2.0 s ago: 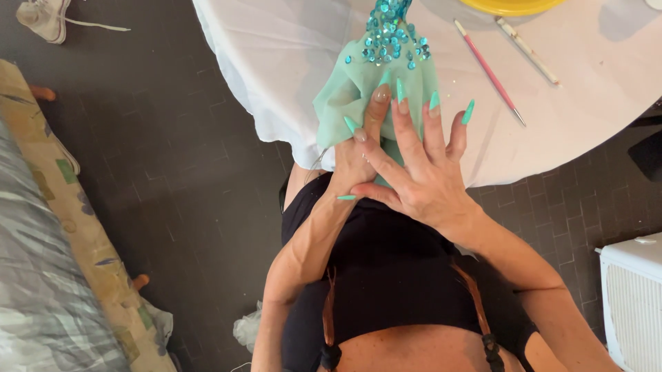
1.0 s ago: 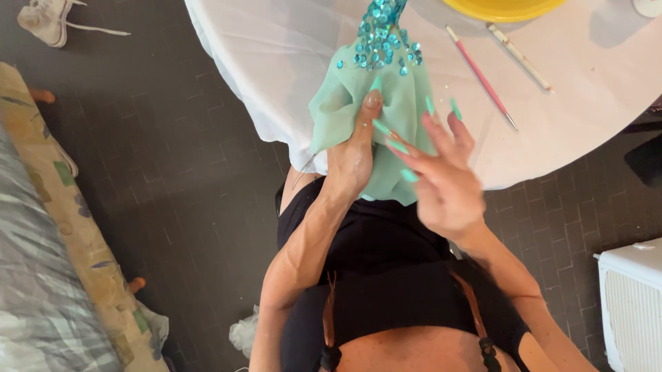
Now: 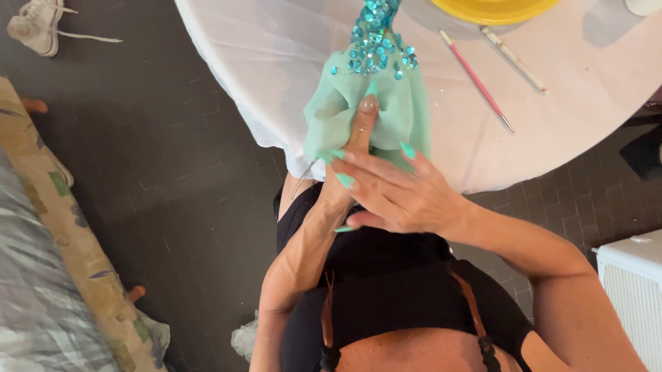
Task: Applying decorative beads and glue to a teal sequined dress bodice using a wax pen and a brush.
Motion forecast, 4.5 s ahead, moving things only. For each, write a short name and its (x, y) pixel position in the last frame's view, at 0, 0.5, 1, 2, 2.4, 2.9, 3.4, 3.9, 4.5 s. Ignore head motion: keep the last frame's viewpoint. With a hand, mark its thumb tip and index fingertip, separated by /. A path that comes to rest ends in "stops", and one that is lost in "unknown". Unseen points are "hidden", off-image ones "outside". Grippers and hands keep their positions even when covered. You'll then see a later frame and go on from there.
doll in teal sequined dress with mint skirt: (373, 41) (368, 48) (368, 43) (345, 43) (338, 29) (363, 41) (370, 56) stops
left hand: (378, 102)/(353, 81) (377, 91)/(342, 85) (374, 118)/(344, 100) (350, 97)/(350, 75) (346, 89)/(345, 67) (366, 100)/(363, 78) (366, 115)/(367, 90) (364, 120)/(363, 95) (371, 119)/(362, 95)
right hand: (344, 226)/(341, 182) (356, 265)/(346, 199) (334, 234)/(328, 174) (390, 234)/(378, 201) (482, 67)/(465, 70) (488, 77)/(467, 84) (486, 77)/(494, 52) (517, 84)/(491, 92) (508, 74)/(521, 45)

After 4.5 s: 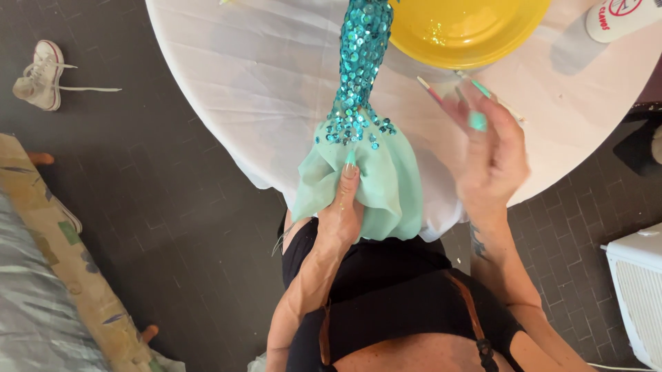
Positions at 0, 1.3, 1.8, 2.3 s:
left hand: (357, 165)/(346, 140) (348, 158)/(341, 141) (359, 148)/(348, 138) (344, 166)/(336, 144)

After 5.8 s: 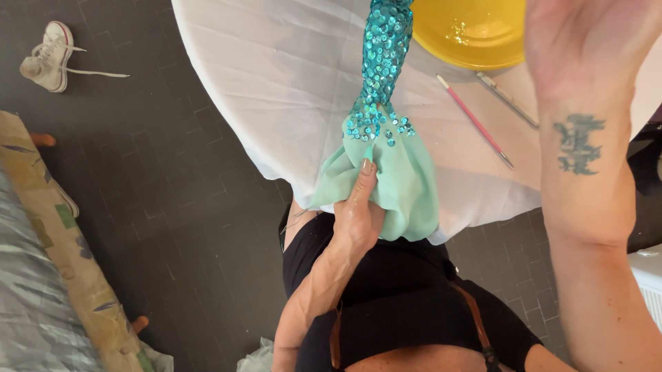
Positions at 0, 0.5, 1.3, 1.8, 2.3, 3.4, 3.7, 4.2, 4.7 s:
white glue bottle: hidden hidden (496, 17) (490, 27) (481, 26) (469, 29) (468, 30) (474, 34) (471, 37)

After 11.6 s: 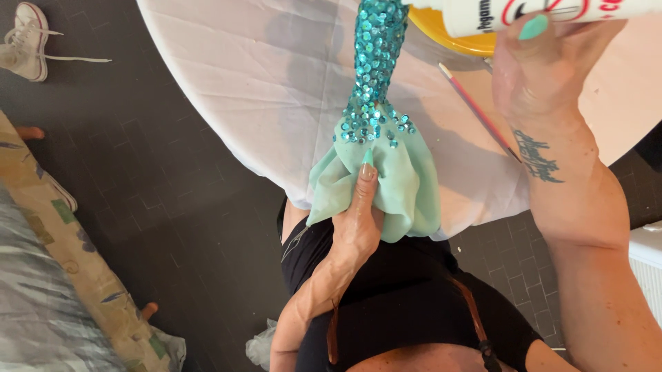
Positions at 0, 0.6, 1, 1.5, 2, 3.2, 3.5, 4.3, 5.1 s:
white glue bottle: hidden (531, 16) (522, 25) (517, 30) (512, 32) (504, 40) (518, 40) (510, 45) (492, 52)

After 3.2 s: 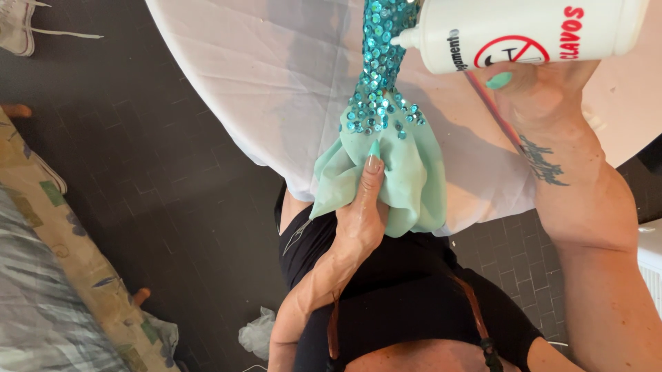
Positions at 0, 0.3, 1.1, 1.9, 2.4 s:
white glue bottle: (523, 31) (540, 30) (530, 36) (511, 42) (545, 30)
right hand: (494, 71)/(525, 35) (500, 65)/outside (494, 73)/(554, 8) (488, 85)/outside (503, 59)/outside

